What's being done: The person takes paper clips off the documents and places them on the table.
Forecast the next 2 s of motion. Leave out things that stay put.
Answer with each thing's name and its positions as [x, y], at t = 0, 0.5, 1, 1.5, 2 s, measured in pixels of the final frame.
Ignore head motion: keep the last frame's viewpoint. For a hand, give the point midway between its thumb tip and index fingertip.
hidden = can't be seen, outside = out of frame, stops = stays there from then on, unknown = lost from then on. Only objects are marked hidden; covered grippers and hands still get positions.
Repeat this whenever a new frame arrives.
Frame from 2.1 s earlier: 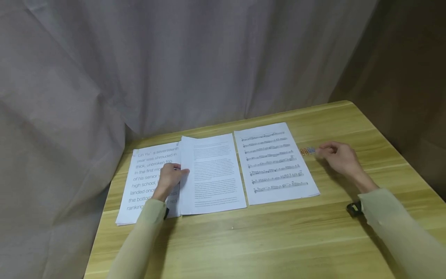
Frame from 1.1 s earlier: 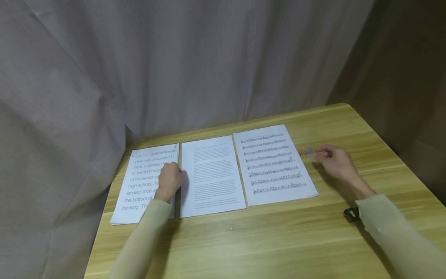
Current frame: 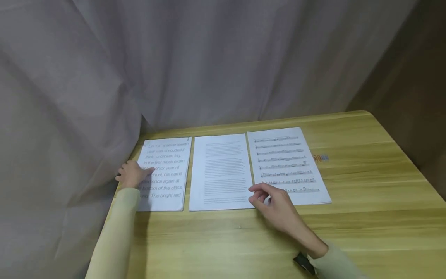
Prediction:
large-print document: [162, 174] [162, 174] [158, 176] [151, 182] [182, 190]
blue-green paper clip: [187, 140] [187, 140] [187, 142] [178, 142] [215, 137]
yellow paper clip: [148, 143] [148, 140] [144, 136] [128, 135] [154, 138]
left hand: [151, 169] [150, 170] [146, 169] [136, 175] [167, 181]
right hand: [257, 194] [256, 197] [261, 195] [263, 196] [263, 186]

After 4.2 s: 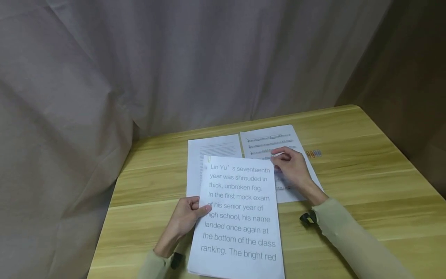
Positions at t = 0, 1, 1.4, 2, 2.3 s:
blue-green paper clip: [272, 158] [323, 149] [323, 150] [323, 150] hidden
right hand: [279, 155] [329, 144] [329, 147] [331, 140] [302, 136]

